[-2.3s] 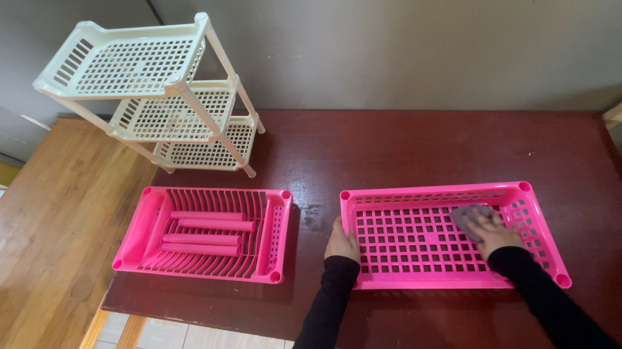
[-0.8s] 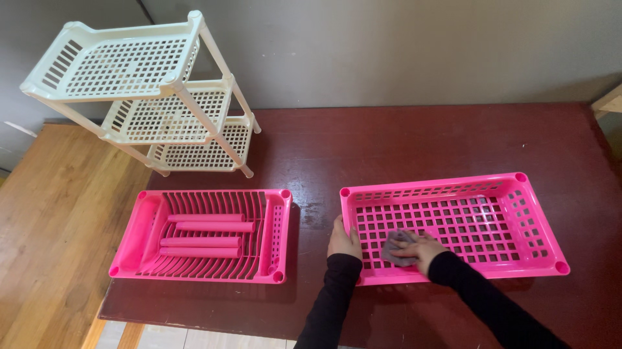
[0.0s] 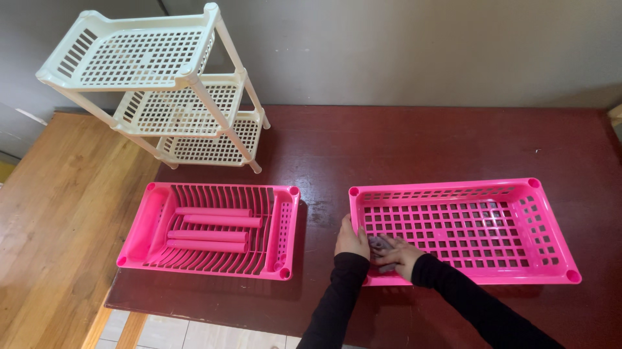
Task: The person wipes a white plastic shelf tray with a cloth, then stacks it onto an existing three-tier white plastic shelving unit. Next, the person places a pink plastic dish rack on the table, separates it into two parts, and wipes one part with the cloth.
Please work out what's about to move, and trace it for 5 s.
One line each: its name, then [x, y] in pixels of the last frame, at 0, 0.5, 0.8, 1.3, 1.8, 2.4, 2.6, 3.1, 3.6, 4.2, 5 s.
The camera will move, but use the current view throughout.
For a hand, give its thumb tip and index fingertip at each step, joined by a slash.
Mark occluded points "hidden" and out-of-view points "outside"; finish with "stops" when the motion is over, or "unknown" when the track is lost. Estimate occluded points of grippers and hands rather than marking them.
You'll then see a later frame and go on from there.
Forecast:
gray cloth: [382, 252] [431, 250] [399, 247] [386, 234] [429, 235] [465, 244] [448, 235] [422, 244] [431, 245] [488, 235] [478, 221]
left hand: [360, 228]/[350, 215] [360, 227]/[352, 215] [359, 227]/[350, 213] [362, 210]/[352, 197] [360, 212]/[350, 200] stops
right hand: [392, 266]/[373, 262] [429, 262]/[412, 259] [413, 259]/[385, 247] [399, 249]/[387, 244] [438, 251]/[428, 243] [479, 256]/[462, 250] [458, 252]/[445, 240] [434, 257]/[425, 250] [443, 260]/[431, 250] [481, 249]/[483, 241] [472, 238]/[477, 224]

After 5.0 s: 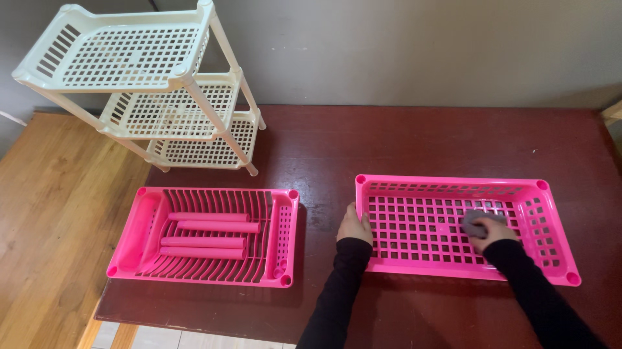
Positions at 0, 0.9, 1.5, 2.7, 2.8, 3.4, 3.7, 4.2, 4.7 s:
gray cloth: [478, 223] [433, 206] [511, 206] [452, 202] [473, 202] [418, 214] [511, 211] [445, 218] [466, 227]
right hand: [472, 240]/[477, 225] [425, 219]/[429, 215] [500, 223]/[510, 209] [460, 220]/[462, 205] [483, 209]/[494, 209] [423, 235]/[414, 211] [508, 225]/[515, 208] [452, 235]/[447, 215] [465, 246]/[468, 230]

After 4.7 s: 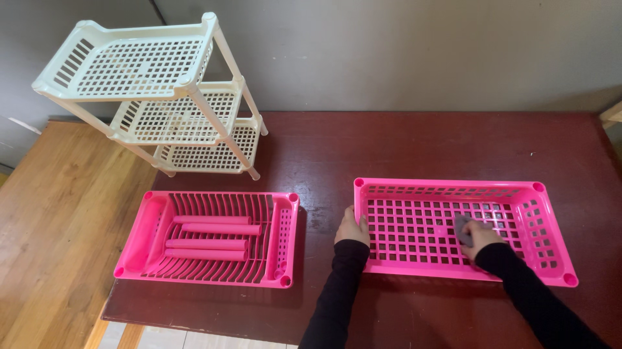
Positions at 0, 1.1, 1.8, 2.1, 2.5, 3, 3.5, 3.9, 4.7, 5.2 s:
gray cloth: [465, 230] [460, 238] [394, 242] [449, 238] [457, 233] [390, 245] [435, 243] [388, 239] [387, 248] [383, 241]
right hand: [463, 248]/[467, 233] [464, 251]/[463, 245] [397, 260]/[395, 250] [461, 255]/[453, 247] [457, 254]/[452, 245] [399, 259]/[396, 258] [442, 260]/[439, 257] [398, 255]/[390, 238] [394, 262]/[379, 253] [391, 256]/[377, 246]

